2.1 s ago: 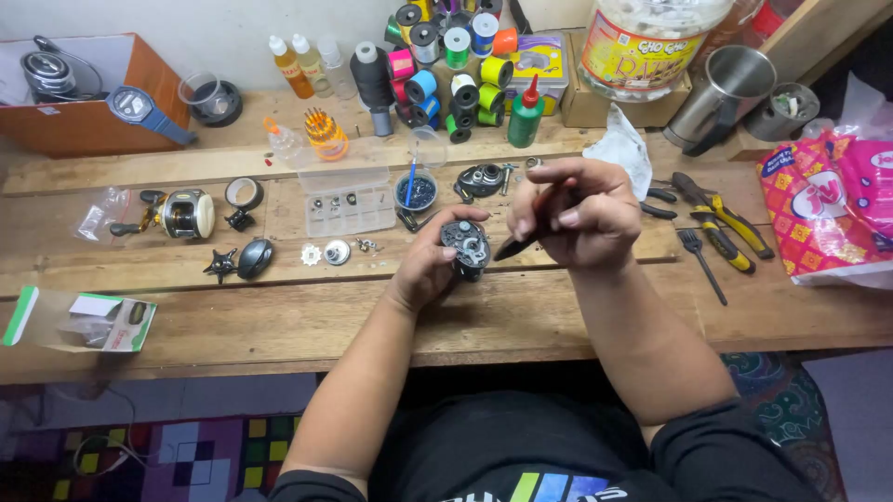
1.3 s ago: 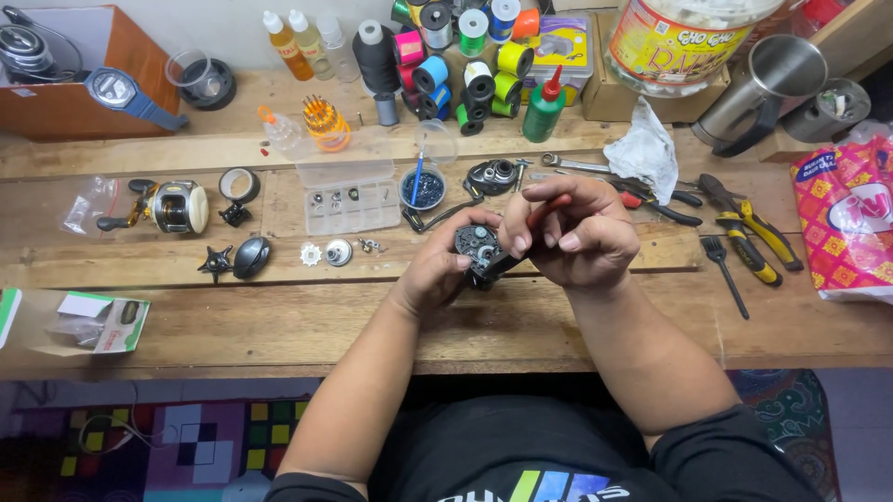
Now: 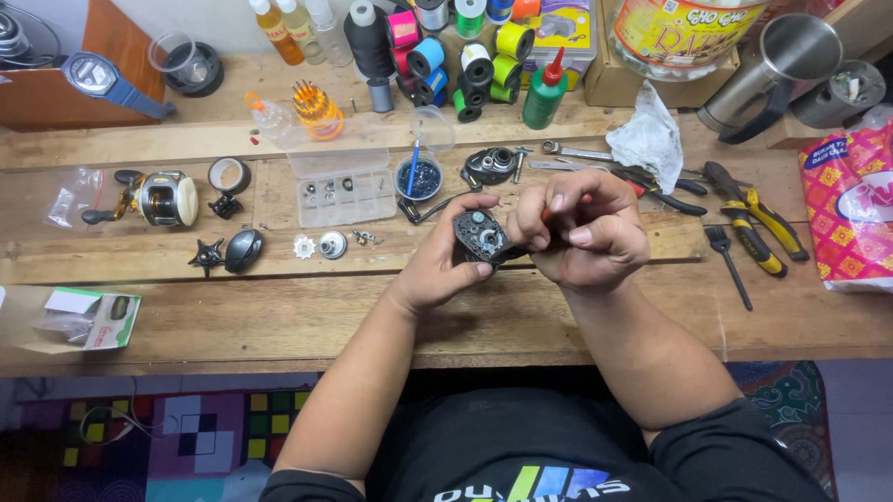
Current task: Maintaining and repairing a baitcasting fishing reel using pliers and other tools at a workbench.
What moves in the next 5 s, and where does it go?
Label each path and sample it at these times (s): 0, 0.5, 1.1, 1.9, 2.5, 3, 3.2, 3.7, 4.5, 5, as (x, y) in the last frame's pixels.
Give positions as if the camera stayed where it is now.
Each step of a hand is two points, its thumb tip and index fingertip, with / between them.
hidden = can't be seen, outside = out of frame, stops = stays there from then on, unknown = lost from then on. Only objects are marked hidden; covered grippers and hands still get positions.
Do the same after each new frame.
right hand: (575, 252)/(557, 207) (573, 251)/(560, 209) (577, 253)/(562, 214) (579, 261)/(547, 206) (581, 262)/(556, 213) (590, 248)/(561, 197) (592, 245)/(563, 195) (596, 240)/(565, 188) (599, 239)/(574, 195) (601, 237)/(579, 197)

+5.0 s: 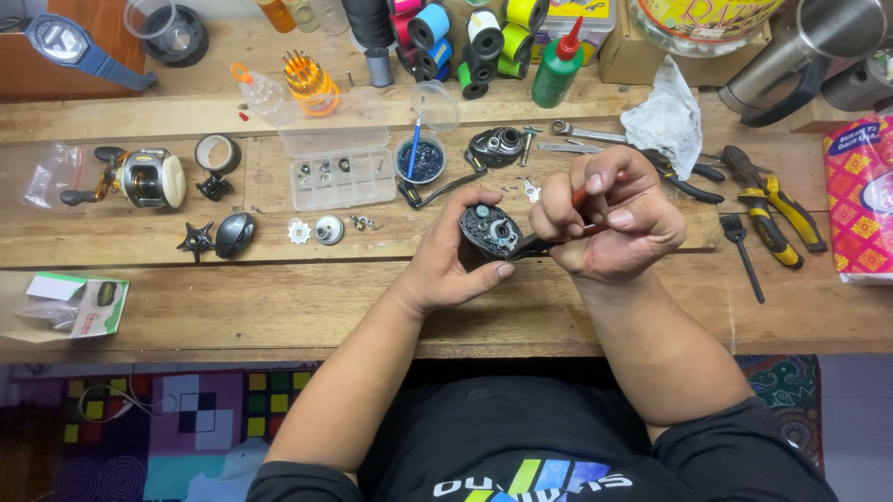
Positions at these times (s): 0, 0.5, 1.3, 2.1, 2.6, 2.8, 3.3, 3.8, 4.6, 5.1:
red-handled needle-nose pliers: (564, 231) (564, 233) (558, 232) (553, 230) (552, 232) (550, 232) (548, 229) (544, 234) (544, 238) (536, 243)
left hand: (509, 267)/(492, 193) (511, 267)/(491, 209) (509, 265)/(484, 222) (507, 255)/(480, 219) (507, 254)/(479, 219) (506, 253)/(477, 217) (503, 250)/(476, 207) (502, 245)/(475, 199) (507, 234)/(468, 199) (509, 234)/(470, 196)
right hand: (618, 234)/(597, 190) (615, 233)/(597, 192) (604, 231)/(587, 194) (597, 233)/(582, 194) (589, 239)/(578, 199) (585, 245)/(574, 203) (579, 243)/(569, 205) (562, 253)/(554, 217) (547, 266)/(542, 229) (535, 278)/(526, 236)

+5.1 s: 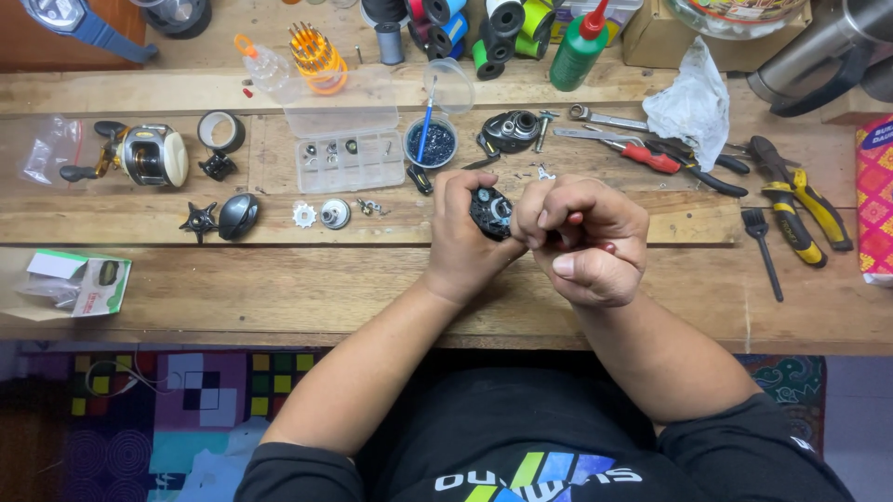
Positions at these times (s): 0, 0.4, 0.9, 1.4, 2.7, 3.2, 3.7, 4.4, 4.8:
red-handled needle-nose pliers: (558, 236) (553, 234) (559, 233) (565, 234) (559, 212) (564, 218) (564, 222) (565, 232) (568, 230)
left hand: (525, 224)/(486, 183) (531, 224)/(486, 184) (522, 224)/(483, 186) (511, 235)/(480, 197) (516, 247)/(482, 188) (523, 260)/(489, 190) (522, 265)/(497, 192) (526, 263)/(503, 199) (528, 254)/(498, 201)
right hand: (556, 273)/(547, 228) (556, 273)/(544, 225) (567, 263)/(560, 220) (579, 263)/(575, 222) (617, 230)/(577, 162) (625, 238)/(584, 177) (618, 241)/(580, 186) (616, 251)/(592, 210) (612, 249)/(597, 207)

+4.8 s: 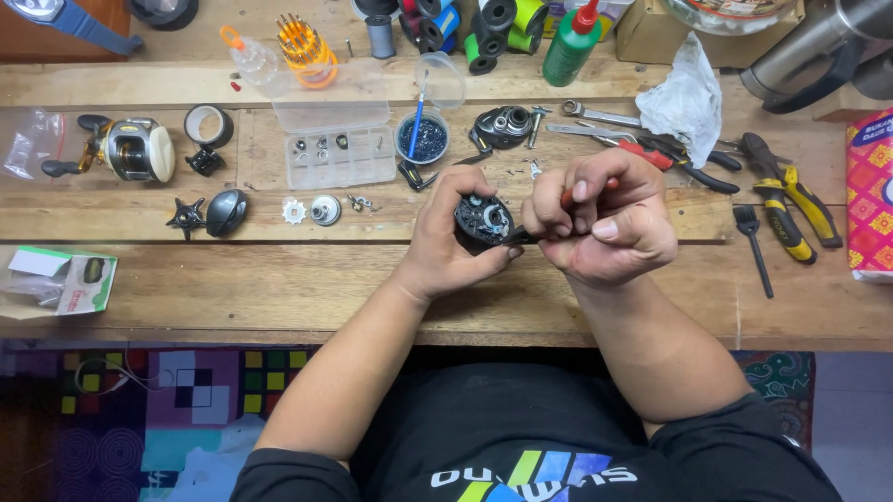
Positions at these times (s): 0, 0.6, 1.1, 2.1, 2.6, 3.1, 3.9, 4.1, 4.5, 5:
red-handled needle-nose pliers: (557, 223) (571, 211) (561, 220) (559, 220) (559, 220) (554, 221) (548, 233) (550, 242) (548, 244) (537, 254)
left hand: (517, 247)/(487, 194) (522, 251)/(493, 196) (510, 256)/(486, 192) (518, 252)/(490, 198) (514, 239)/(482, 198) (505, 230)/(477, 195) (520, 217)/(476, 177) (521, 217)/(477, 180) (522, 216)/(479, 176) (512, 208)/(485, 168)
right hand: (600, 242)/(585, 199) (626, 234)/(601, 181) (617, 236)/(568, 177) (609, 229)/(587, 187) (602, 235)/(586, 190) (589, 248)/(579, 201) (546, 267)/(542, 231) (534, 279)/(528, 243) (533, 281)/(522, 245) (510, 282)/(502, 254)

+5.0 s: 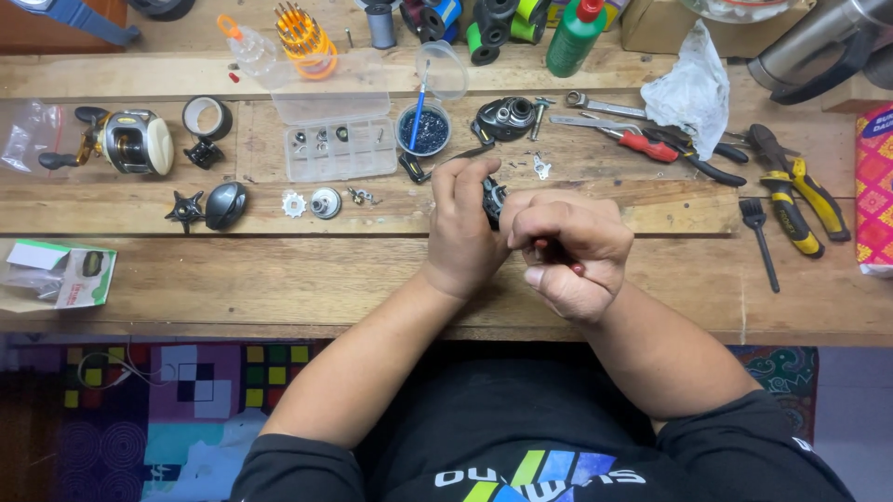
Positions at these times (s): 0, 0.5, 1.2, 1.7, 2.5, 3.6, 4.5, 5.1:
black open baitcasting reel body: (493, 204) (491, 197) (486, 200) (487, 202) (497, 222) (497, 218) stops
red-handled needle-nose pliers: (546, 248) (526, 272) (547, 246) (551, 234) (581, 189) (575, 187) (577, 189) (574, 181)
left hand: (517, 202)/(491, 161) (500, 192)/(485, 156) (520, 207)/(480, 163) (513, 215)/(478, 166) (528, 241)/(491, 185) (527, 229)/(492, 186) (525, 223)/(487, 181) (526, 223)/(494, 185)
right hand: (518, 277)/(509, 248) (498, 297)/(487, 275) (533, 275)/(520, 246) (554, 267)/(539, 226) (643, 186)/(604, 115) (626, 173)/(602, 119) (625, 186)/(619, 132) (621, 165)/(598, 114)

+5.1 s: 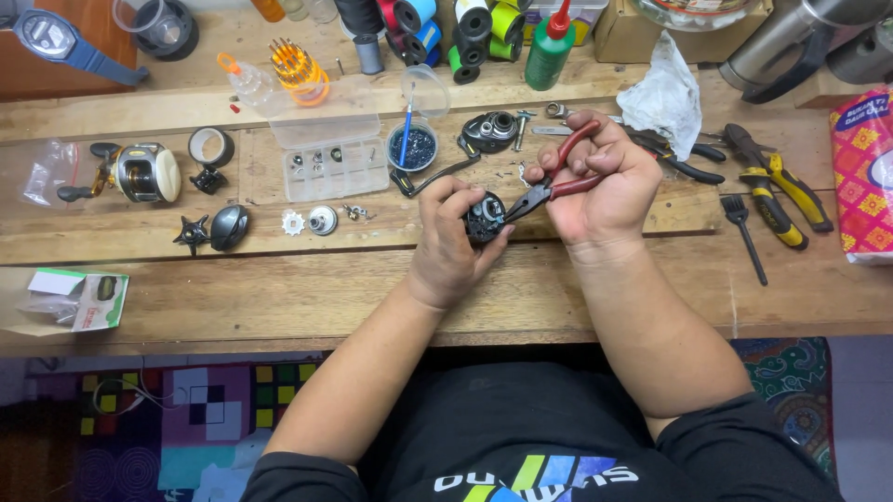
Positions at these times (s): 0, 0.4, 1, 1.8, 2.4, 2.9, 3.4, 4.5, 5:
black open baitcasting reel body: (483, 219) (483, 221) (479, 223) (476, 225) (466, 220) (450, 207) (441, 202) (456, 209) (465, 216)
red-handled needle-nose pliers: (553, 183) (549, 181) (546, 183) (542, 185) (551, 184) (551, 184) (529, 203) (552, 202) (546, 221)
left hand: (509, 226)/(475, 191) (507, 225)/(477, 192) (503, 227)/(471, 195) (503, 232)/(469, 197) (497, 231)/(452, 189) (480, 226)/(431, 169) (473, 218)/(423, 162) (482, 228)/(437, 153) (490, 240)/(452, 155)
right hand: (595, 165)/(571, 119) (590, 156)/(569, 126) (579, 142)/(557, 136) (563, 129)/(556, 137) (585, 135)/(569, 138) (580, 153)/(597, 129) (523, 187)/(541, 169) (537, 212)/(538, 205) (543, 233)/(542, 225)

